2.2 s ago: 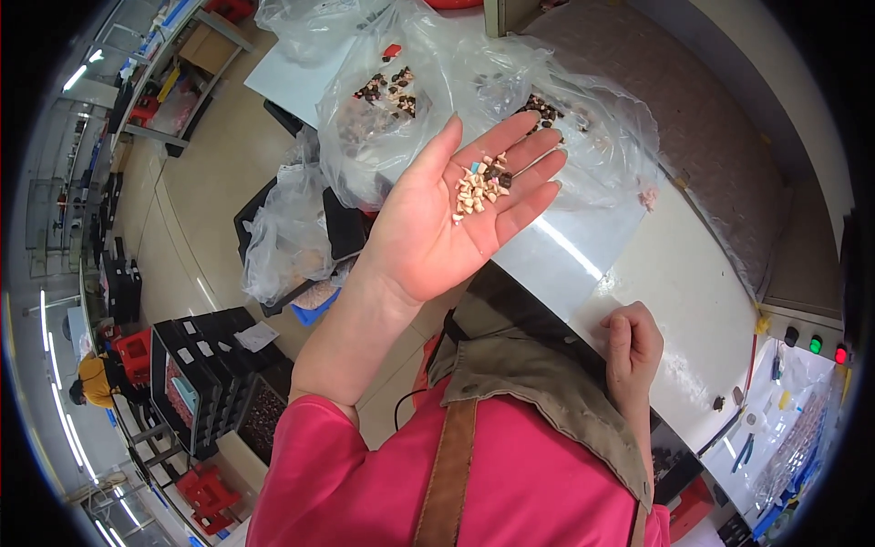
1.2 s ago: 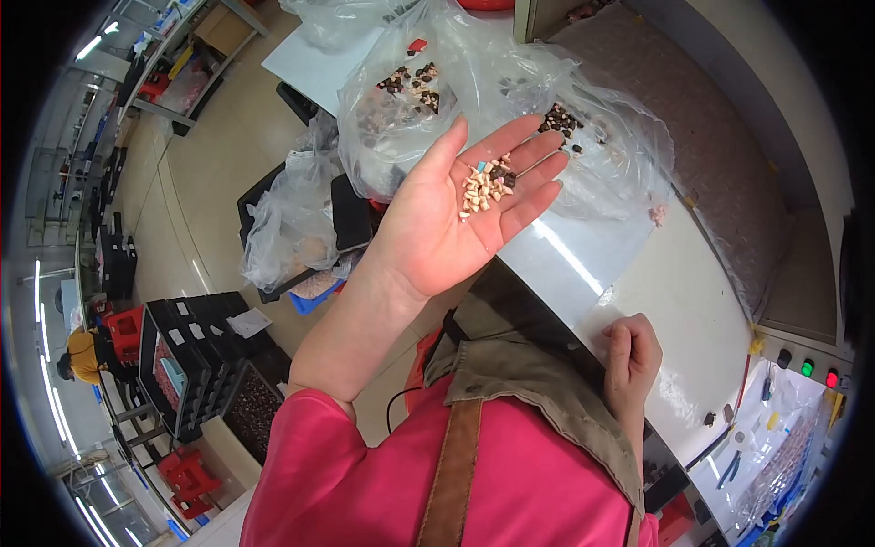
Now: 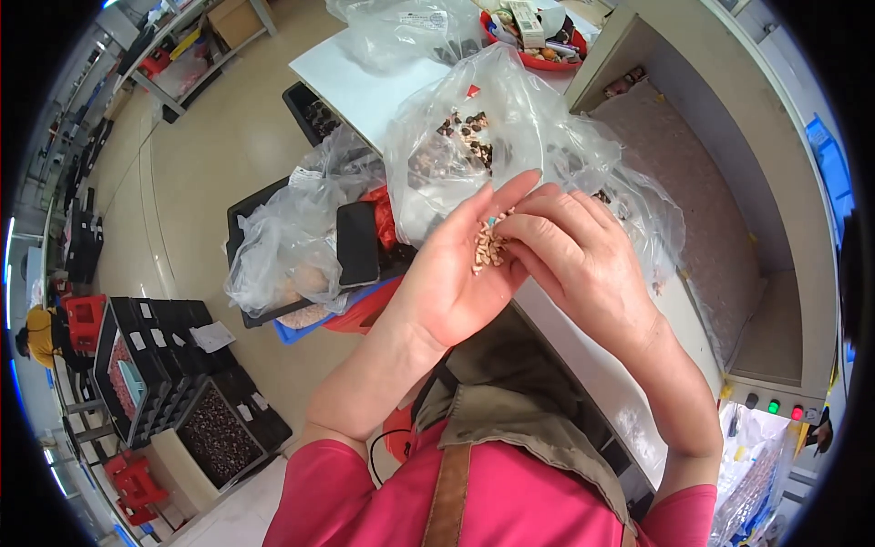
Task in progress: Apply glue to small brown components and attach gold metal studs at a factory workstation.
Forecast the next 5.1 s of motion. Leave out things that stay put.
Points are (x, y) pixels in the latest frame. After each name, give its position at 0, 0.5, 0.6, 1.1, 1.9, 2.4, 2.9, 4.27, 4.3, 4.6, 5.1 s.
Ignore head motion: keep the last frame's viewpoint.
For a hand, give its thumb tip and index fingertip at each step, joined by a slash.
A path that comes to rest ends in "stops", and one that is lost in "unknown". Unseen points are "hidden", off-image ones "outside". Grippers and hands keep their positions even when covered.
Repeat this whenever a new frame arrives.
handful of small beige pieces: (488, 245) (474, 224) (473, 219) (455, 216) (490, 235) (497, 244) (465, 158) (467, 115) stops
pinch of dark brown components: (499, 200) (497, 208) (498, 193) (580, 186) hidden hidden hidden hidden hidden hidden hidden
small dark brown component: hidden hidden hidden (481, 205) (517, 226) (543, 225) (573, 210) (629, 239) (628, 243) (638, 213) hidden
clear plastic bag with white label: (401, 30) (401, 30) (401, 30) (401, 30) (401, 30) (401, 30) (401, 30) (401, 30) outside outside (374, 23)
left hand: (483, 183)/(536, 177) (465, 180)/(510, 169) (465, 175)/(509, 163) (443, 172)/(488, 155) (471, 187)/(521, 170) (482, 198)/(533, 187) (455, 116)/(491, 108) outside outside (406, 23)/outside (389, 118)/(403, 76)
right hand: (526, 248)/(515, 224) (508, 206)/(500, 187) (510, 192)/(506, 179) (590, 193)/(588, 185) (532, 237)/(523, 213) (554, 239)/(558, 215) (587, 227)/(596, 207) (635, 246)/(643, 233) (634, 252)/(642, 239) (644, 220)/(649, 206) (419, 9)/(421, 4)

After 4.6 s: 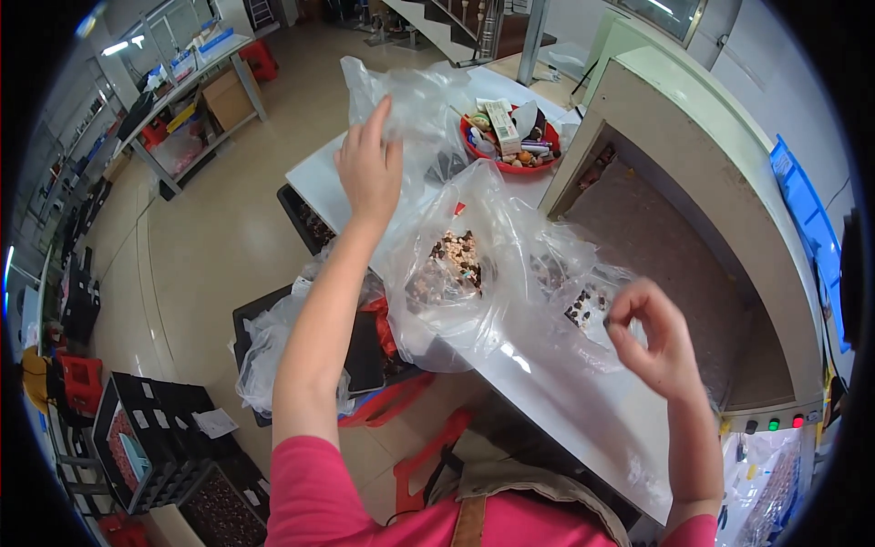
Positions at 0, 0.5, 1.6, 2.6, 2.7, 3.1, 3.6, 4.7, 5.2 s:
clear plastic bag with white label: (406, 116) (366, 169) (412, 174) (392, 224) (368, 87) stops
clear plastic bag of brown components: (585, 309) (585, 309) (585, 309) (519, 281) (486, 242) stops
small pink pieces: hidden hidden hidden (636, 368) (636, 368) (659, 347) (698, 405) (689, 530) hidden
left hand: (393, 146)/(381, 109) (385, 250)/(395, 216) (405, 202)/(419, 172) (362, 151)/(338, 127) (352, 162)/(317, 138) (594, 447)/(636, 325) (696, 511)/(720, 477) (678, 496)/(686, 493) (571, 377)/(583, 366)
right hand: (614, 329)/(618, 316) (405, 144)/(407, 135) (561, 324)/(558, 250) (529, 221)/(530, 202) (568, 221)/(568, 196) (669, 345)/(668, 332) (694, 419)/(698, 411) (697, 535)/(700, 528) (657, 458)/(656, 454)

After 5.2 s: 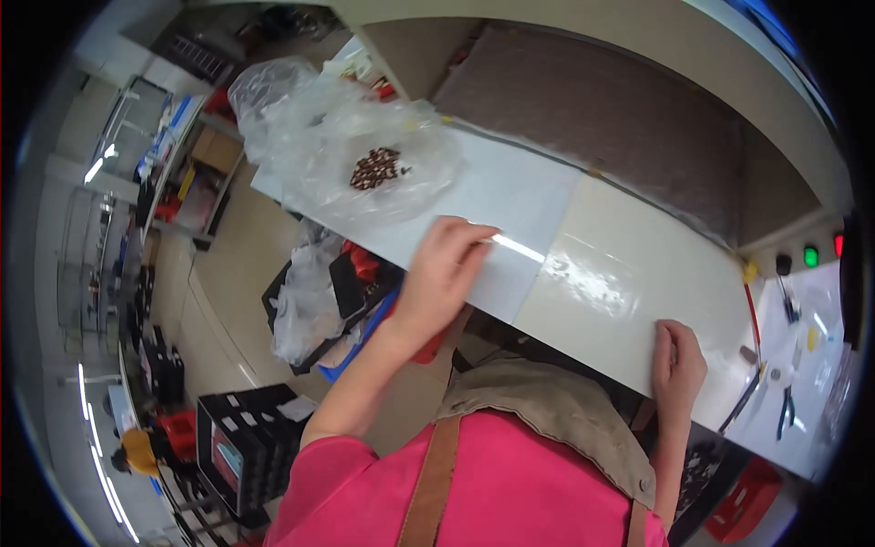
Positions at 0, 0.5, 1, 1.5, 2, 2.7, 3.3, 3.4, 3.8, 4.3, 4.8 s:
clear plastic bag of brown components: (376, 161) (376, 161) (376, 161) (376, 161) (379, 162) (368, 155) (326, 141) (332, 133) (299, 143) (306, 138) (306, 138)
small cluster of brown components: hidden (305, 149) (323, 157) hidden hidden hidden hidden hidden hidden hidden hidden
left hand: (482, 250)/(491, 234) (324, 137)/(323, 118) (335, 141)/(335, 127) (284, 141)/(228, 123) (412, 192)/(354, 130) (309, 109)/(310, 110) (266, 102)/(247, 97) (292, 123)/(256, 100) (374, 146)/(366, 122) (478, 219)/(476, 176) (475, 211)/(482, 177)
right hand: (668, 335)/(666, 329) (667, 335)/(666, 329) (664, 334)/(664, 327) (663, 335)/(662, 327) (663, 334)/(664, 327) (660, 335)/(659, 328) (657, 334)/(657, 328) (663, 336)/(664, 331) (659, 338)/(661, 332) (654, 335)/(657, 321) (644, 332)/(648, 318)

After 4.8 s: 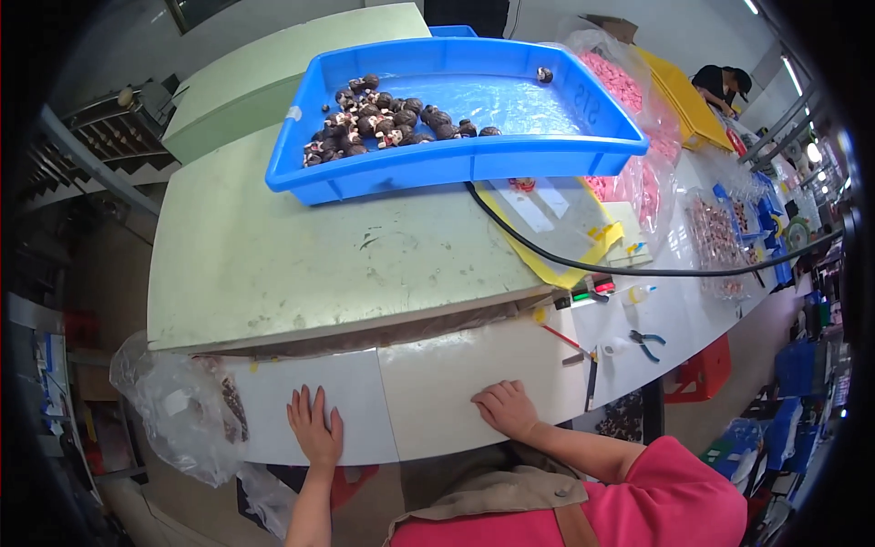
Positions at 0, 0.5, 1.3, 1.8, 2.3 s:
left hand: (328, 414)/(316, 392) (339, 413)/(325, 392) (334, 416)/(323, 394) outside outside
right hand: (479, 407)/(475, 400) (483, 382)/(491, 371) (510, 491)/(512, 489) (555, 495)/(558, 495) (501, 481)/(502, 477)

